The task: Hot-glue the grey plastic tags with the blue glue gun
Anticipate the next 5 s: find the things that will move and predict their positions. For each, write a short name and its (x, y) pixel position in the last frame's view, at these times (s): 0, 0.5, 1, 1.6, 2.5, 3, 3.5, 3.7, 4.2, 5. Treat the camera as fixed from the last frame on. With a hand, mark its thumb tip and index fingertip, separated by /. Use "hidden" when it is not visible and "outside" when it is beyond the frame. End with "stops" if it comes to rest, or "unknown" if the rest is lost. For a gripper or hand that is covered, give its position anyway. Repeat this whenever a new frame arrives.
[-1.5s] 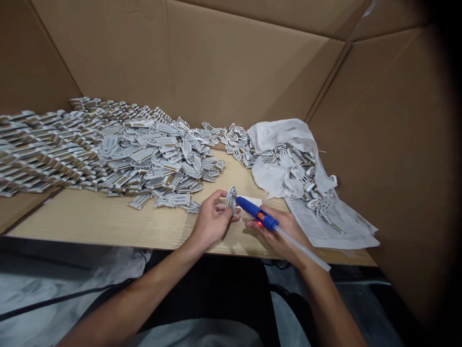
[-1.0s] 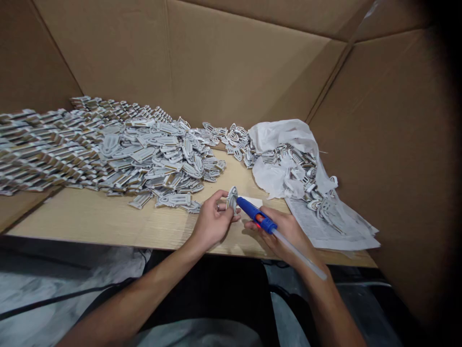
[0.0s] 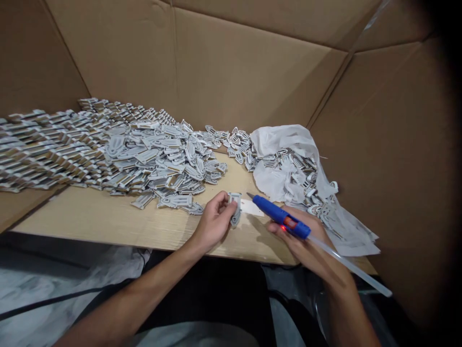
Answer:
blue hot glue gun: (282, 217) (265, 221) (262, 221) (248, 222) (321, 196) (285, 201) (284, 200) (290, 198) (412, 208) (331, 197)
grey plastic tag: (235, 208) (233, 210) (231, 206) (227, 201) hidden hidden hidden hidden (221, 202) (221, 202)
left hand: (240, 200)/(229, 209) (239, 204)/(229, 212) (235, 206)/(227, 213) (233, 200)/(225, 209) (190, 160)/(193, 163) (247, 213)/(243, 203) (251, 194)/(252, 197) (273, 204)/(268, 201) (294, 189)/(304, 183) (275, 196)/(270, 195)
right hand: (266, 223)/(275, 229) (253, 228)/(263, 235) (250, 230)/(262, 237) (247, 227)/(249, 227) (304, 195)/(312, 211) (278, 209)/(279, 210) (275, 208)/(276, 208) (272, 205)/(275, 203) (359, 193)/(364, 206) (312, 196)/(305, 194)

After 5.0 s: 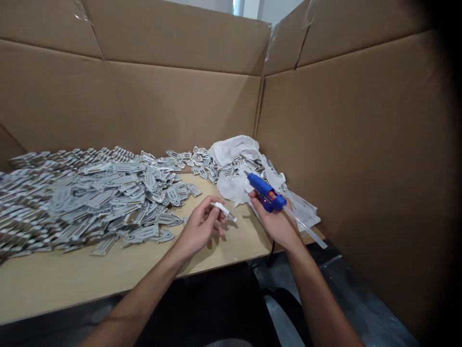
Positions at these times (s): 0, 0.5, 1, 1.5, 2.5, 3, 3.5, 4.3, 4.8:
blue hot glue gun: (266, 193) (235, 214) (220, 222) (216, 225) (225, 222) (219, 231) (219, 233) (212, 240) (229, 221)
grey plastic tag: (224, 211) (203, 230) (205, 234) (204, 238) (191, 226) stops
left hand: (225, 206)/(225, 205) (200, 218)/(202, 219) (210, 237)/(211, 236) (210, 249)/(215, 235) (198, 221)/(199, 224) (202, 230)/(199, 217) (202, 231)/(201, 217) (201, 227)/(198, 215) (198, 222)/(195, 224)
right hand: (253, 196)/(251, 196) (224, 222)/(223, 219) (213, 231)/(216, 234) (211, 237)/(212, 234) (214, 229)/(220, 232) (210, 240)/(213, 238) (210, 242)/(221, 243) (213, 243)/(214, 247) (217, 225)/(224, 230)

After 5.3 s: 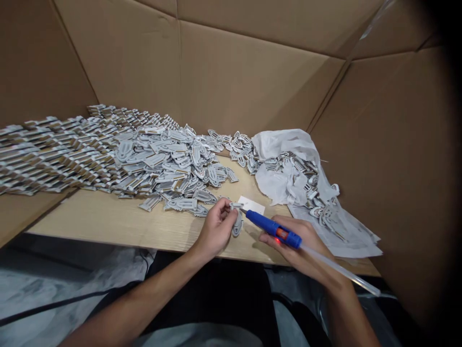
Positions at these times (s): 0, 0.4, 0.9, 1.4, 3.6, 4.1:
blue hot glue gun: (274, 228) (269, 228) (269, 228) (268, 228) hidden (312, 201)
grey plastic tag: (236, 219) (236, 219) (236, 221) (235, 221) (221, 205) (221, 205)
left hand: (242, 208)/(234, 214) (239, 211)/(233, 216) (239, 210)/(234, 216) (241, 211)/(234, 216) (218, 157)/(218, 155) (249, 201)/(255, 194)
right hand: (260, 235)/(274, 242) (257, 236)/(268, 241) stops

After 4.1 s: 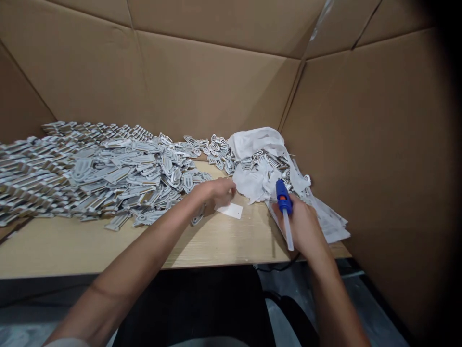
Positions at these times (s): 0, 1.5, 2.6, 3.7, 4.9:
blue hot glue gun: (283, 198) (288, 196) (401, 199) (304, 193) (256, 212)
grey plastic tag: hidden hidden hidden (234, 212) (212, 223)
left hand: (228, 205)/(234, 197) (260, 190)/(260, 187) (293, 209)/(305, 204) (222, 222)/(237, 211) (212, 225)/(207, 207)
right hand: (277, 208)/(278, 207) (273, 200)/(277, 202) (357, 192)/(364, 204) (282, 195)/(286, 199) (232, 221)/(240, 228)

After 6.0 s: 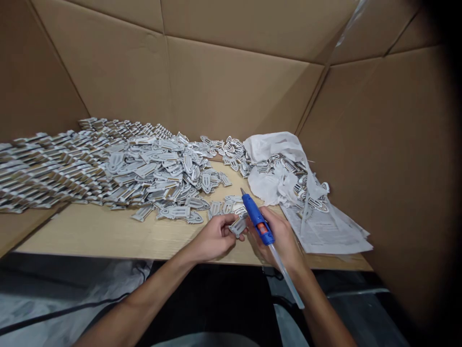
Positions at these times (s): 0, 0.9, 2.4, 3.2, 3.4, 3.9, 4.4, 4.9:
blue hot glue gun: (258, 219) (258, 226) (249, 229) (263, 227) (253, 230) (253, 229) (254, 229) (277, 219)
grey plastic tag: (238, 226) (228, 211) (226, 210) (224, 216) (225, 220) (225, 219) (226, 218) (211, 207)
left hand: (238, 241)/(248, 232) (239, 214)/(231, 210) (235, 217)/(231, 211) (230, 211)/(221, 215) (230, 211)/(221, 216) (229, 213)/(222, 219) (230, 214)/(223, 220) (219, 204)/(216, 208)
right hand: (256, 228)/(258, 229) (246, 232)/(250, 233) (241, 235)/(245, 236) (250, 231)/(264, 238) (243, 238)/(256, 243) (242, 238)/(254, 241) (244, 237)/(255, 243) (258, 220)/(263, 222)

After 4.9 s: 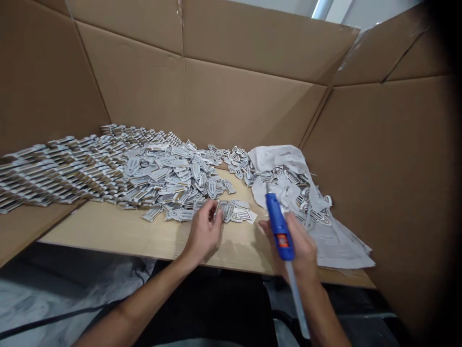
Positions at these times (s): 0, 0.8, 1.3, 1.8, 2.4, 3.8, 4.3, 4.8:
blue hot glue gun: (279, 227) (283, 216) (280, 227) (273, 222) (266, 219) (262, 220) (258, 229) (257, 229)
grey plastic tag: (229, 212) (229, 212) (244, 215) (250, 231) (245, 230) (236, 218) (230, 215) (230, 217)
left hand: (224, 210)/(221, 213) (233, 217)/(231, 218) (244, 217)/(241, 216) (249, 231)/(247, 228) (251, 226)/(254, 230) (247, 223)/(240, 216) (243, 220)/(232, 212) (242, 224)/(232, 213)
right hand: (261, 226)/(265, 229) (275, 219)/(279, 222) (280, 237)/(279, 237) (258, 224)/(258, 225) (252, 219)/(252, 222) (252, 222)/(252, 226) (251, 233)/(250, 231) (251, 234)/(249, 230)

